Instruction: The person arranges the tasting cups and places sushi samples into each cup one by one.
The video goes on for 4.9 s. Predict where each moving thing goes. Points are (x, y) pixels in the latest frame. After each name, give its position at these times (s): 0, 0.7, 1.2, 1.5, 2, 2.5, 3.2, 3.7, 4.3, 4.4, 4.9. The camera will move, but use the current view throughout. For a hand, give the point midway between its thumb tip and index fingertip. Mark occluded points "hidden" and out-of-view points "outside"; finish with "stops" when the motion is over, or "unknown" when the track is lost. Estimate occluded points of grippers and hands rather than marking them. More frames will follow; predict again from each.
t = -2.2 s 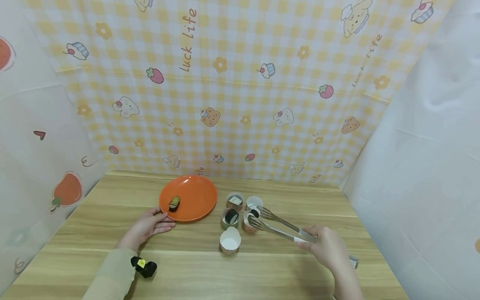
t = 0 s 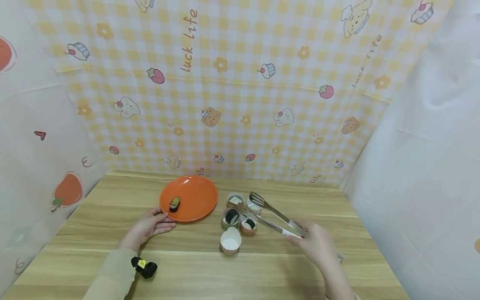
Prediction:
metal tongs: (282, 225) (267, 216) (255, 212) (247, 211) (236, 213) (225, 215) (213, 219) (207, 220) (203, 218) stops
right hand: (287, 230) (271, 221) (259, 217) (251, 215) (240, 216) (228, 220) (216, 226) (208, 228) (205, 228) (204, 229) (200, 231)

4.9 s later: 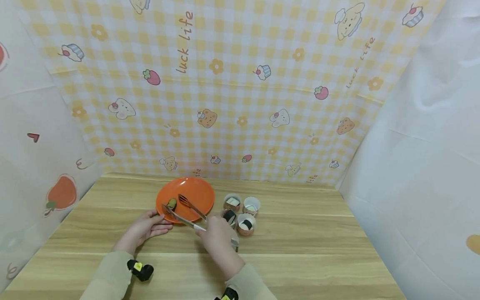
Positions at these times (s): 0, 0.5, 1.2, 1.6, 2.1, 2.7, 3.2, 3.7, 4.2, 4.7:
metal tongs: (197, 219) (196, 219) (197, 219) (197, 218) (199, 219) (200, 219) (204, 219) (207, 219) (212, 219) (221, 221)
yellow-green topped seaweed sushi: (171, 205) (171, 205) (173, 204) (174, 204) (176, 207) (177, 208) (178, 207) (180, 206) (182, 205) (189, 205)
right hand: (197, 232) (195, 232) (197, 230) (198, 230) (198, 229) (199, 229) (202, 226) (206, 225) (211, 225) (220, 226)

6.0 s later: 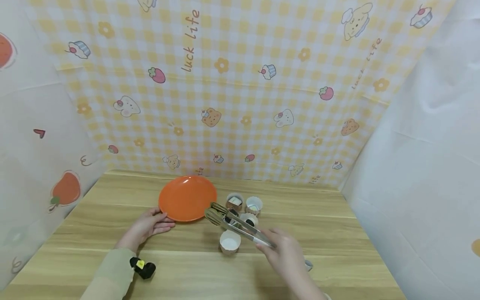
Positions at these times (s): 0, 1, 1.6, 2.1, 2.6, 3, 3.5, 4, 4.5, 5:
metal tongs: (253, 235) (272, 252) (273, 254) (272, 255) (271, 255) (270, 255) (269, 255) (269, 253) (272, 249) (278, 242)
yellow-green topped seaweed sushi: (217, 213) (233, 230) (234, 234) (234, 235) (232, 237) (230, 240) stops
right hand: (255, 239) (274, 258) (275, 261) (274, 263) (273, 262) (272, 261) (270, 261) (271, 260) (274, 255) (282, 249)

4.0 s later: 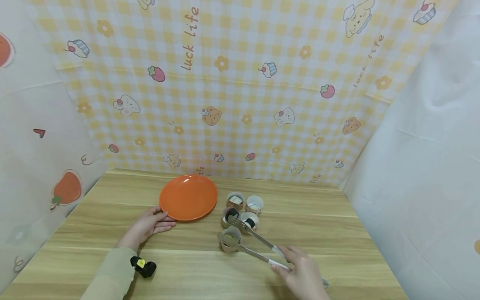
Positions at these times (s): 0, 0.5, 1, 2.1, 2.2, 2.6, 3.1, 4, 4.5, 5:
metal tongs: (269, 253) (272, 248) (279, 241) (295, 228) (296, 228) (300, 225) (308, 224) (311, 229) stops
right hand: (271, 259) (275, 254) (283, 249) (298, 237) (299, 235) (303, 232) (310, 230) (311, 236) (313, 238) (314, 238)

